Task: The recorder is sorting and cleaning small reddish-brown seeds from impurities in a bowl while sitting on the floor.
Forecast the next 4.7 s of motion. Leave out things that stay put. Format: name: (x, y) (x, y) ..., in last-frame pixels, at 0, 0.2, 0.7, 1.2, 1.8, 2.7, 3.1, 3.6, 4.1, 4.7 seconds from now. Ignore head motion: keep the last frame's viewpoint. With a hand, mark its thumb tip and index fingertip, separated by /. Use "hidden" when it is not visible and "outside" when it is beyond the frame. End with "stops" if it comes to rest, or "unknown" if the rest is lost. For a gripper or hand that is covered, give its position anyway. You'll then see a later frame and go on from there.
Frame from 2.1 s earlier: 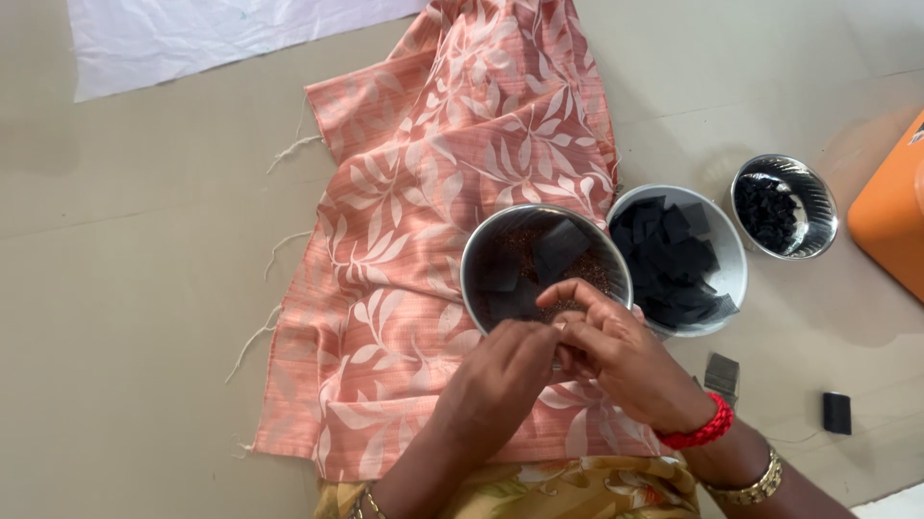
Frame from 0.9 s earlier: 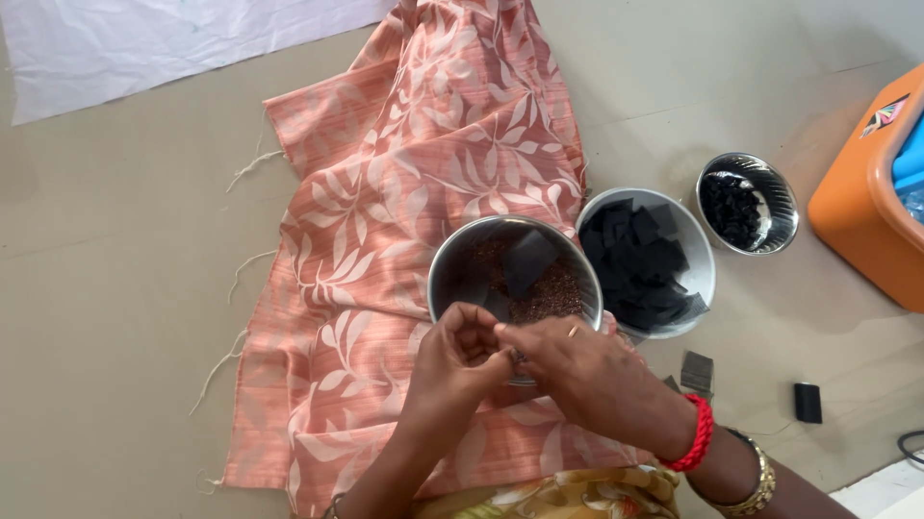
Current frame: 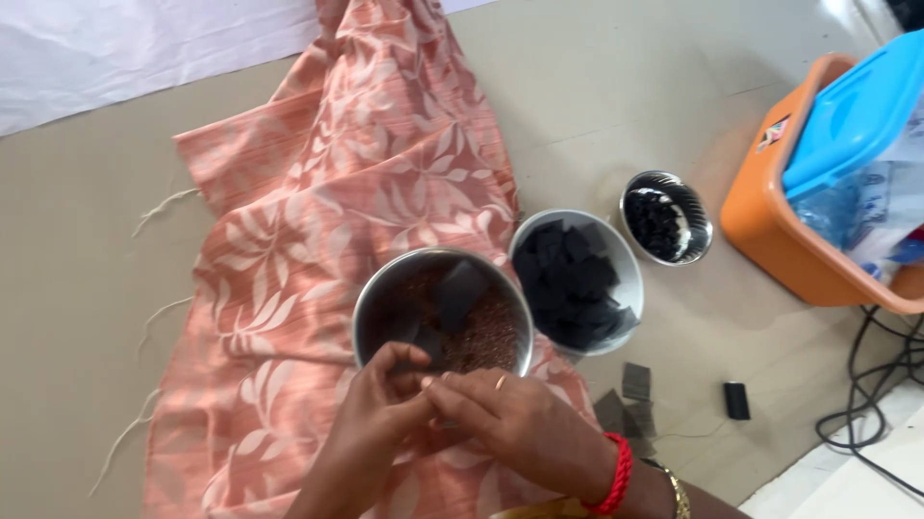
small folded black fabric piece: (430, 389) (430, 387) (504, 303) hidden hidden hidden hidden hidden hidden hidden
sheer black fabric square: (462, 290) (462, 290) (462, 290) (462, 290) (410, 320) (413, 359) (414, 359) (416, 366) (427, 360) (423, 364)
left hand: (441, 392)/(426, 366) (437, 400)/(428, 372) (456, 377)/(448, 330) (390, 352)/(388, 328) (428, 342)/(402, 295) (396, 346)/(409, 340) (420, 354)/(438, 346) stops
right hand: (465, 422)/(428, 382) (467, 425)/(437, 379) (509, 319)/(505, 303) (543, 239)/(545, 213) (457, 319)/(443, 302) (464, 356)/(458, 342) (450, 363)/(439, 348) (461, 367)/(438, 348) (471, 348)/(466, 335) (470, 358)/(468, 347)

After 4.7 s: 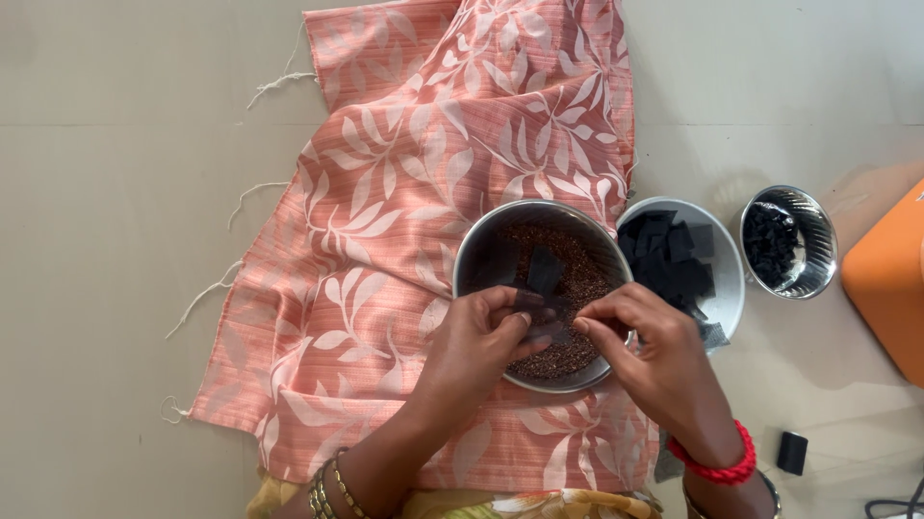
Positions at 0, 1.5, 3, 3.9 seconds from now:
sheer black fabric square: (544, 319) (545, 311) (558, 320) (579, 317)
left hand: (530, 311)/(548, 307) (535, 314)/(555, 315) (552, 330)/(549, 323) (564, 324)/(557, 290)
right hand: (586, 327)/(584, 315) (577, 322)/(570, 313) (567, 328)/(563, 311) (592, 320)/(579, 303)

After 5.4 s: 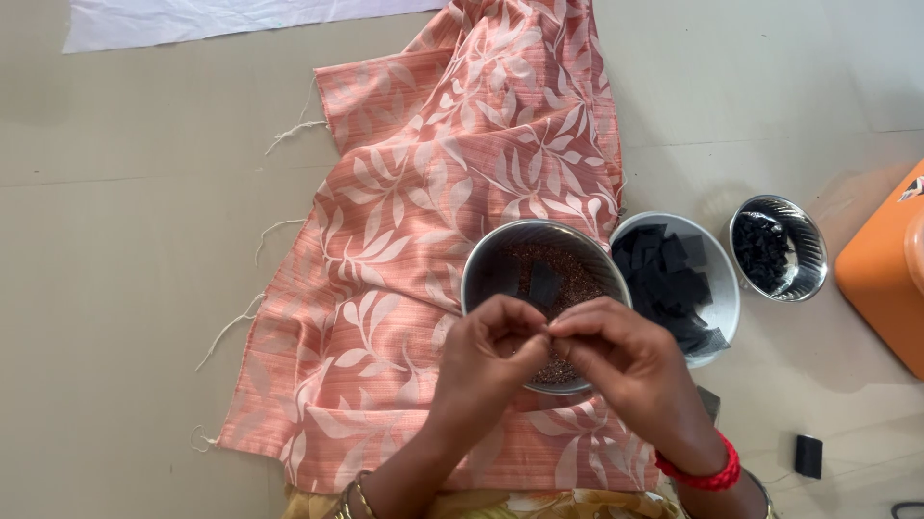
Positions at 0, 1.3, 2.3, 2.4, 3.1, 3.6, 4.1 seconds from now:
sheer black fabric square: (550, 336) (557, 342) (536, 345) (550, 352) (542, 348) (569, 355) (576, 337)
left hand: (545, 341)/(543, 328) (551, 345)/(545, 331) (544, 350)/(532, 329) (548, 361)/(540, 336) (549, 355)/(535, 328) (565, 367)/(555, 356) (563, 334)/(574, 341)
right hand: (568, 350)/(555, 333) (566, 360)/(554, 323) (559, 389)/(532, 338) (561, 368)/(549, 332) (562, 377)/(551, 323) (574, 362)/(562, 312) (589, 354)/(592, 310)

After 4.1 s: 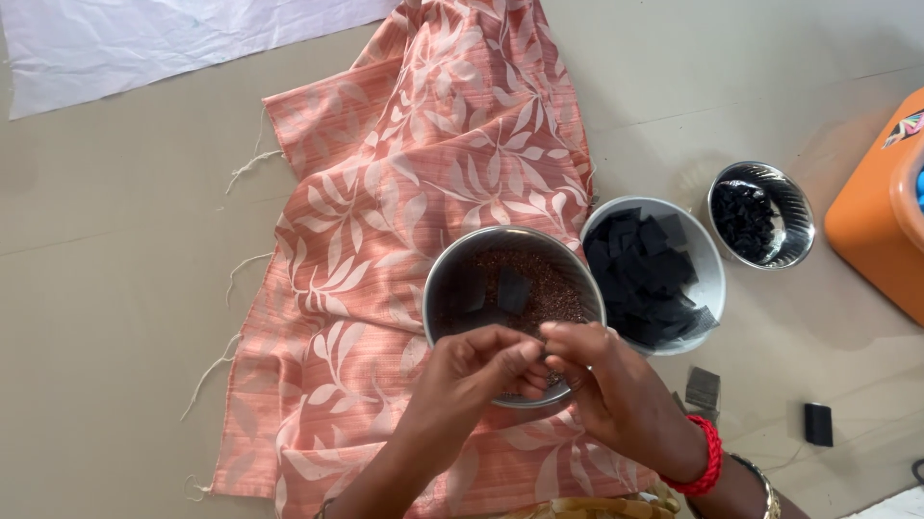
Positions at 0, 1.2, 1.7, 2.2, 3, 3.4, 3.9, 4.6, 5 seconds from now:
sheer black fabric square: (513, 291) (517, 302) (515, 310) (532, 315) (526, 327) (529, 321) (536, 338) (537, 336) (538, 329)
left hand: (529, 349)/(543, 354) (493, 336)/(492, 313) (512, 333)/(504, 288) (536, 340)/(529, 308) (507, 320)/(517, 312) (527, 339)/(526, 313) (529, 346)/(528, 334) (531, 350)/(530, 332) (532, 331)/(531, 321)
right hand: (559, 367)/(553, 323) (528, 317)/(522, 278) (531, 312)/(524, 293) (544, 314)/(536, 295) (548, 323)/(540, 303) (550, 326)/(546, 306) (542, 345)/(535, 322) (549, 339)/(543, 314) (549, 333)/(544, 303)

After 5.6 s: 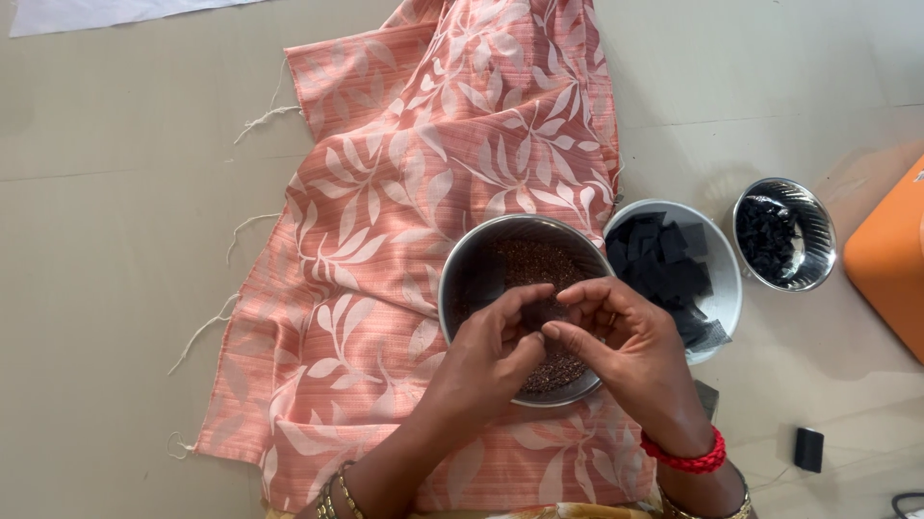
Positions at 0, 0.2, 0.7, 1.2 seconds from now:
left hand: (543, 336)/(548, 291) (548, 352)/(550, 285) (531, 317)/(533, 293) (536, 309)/(543, 304)

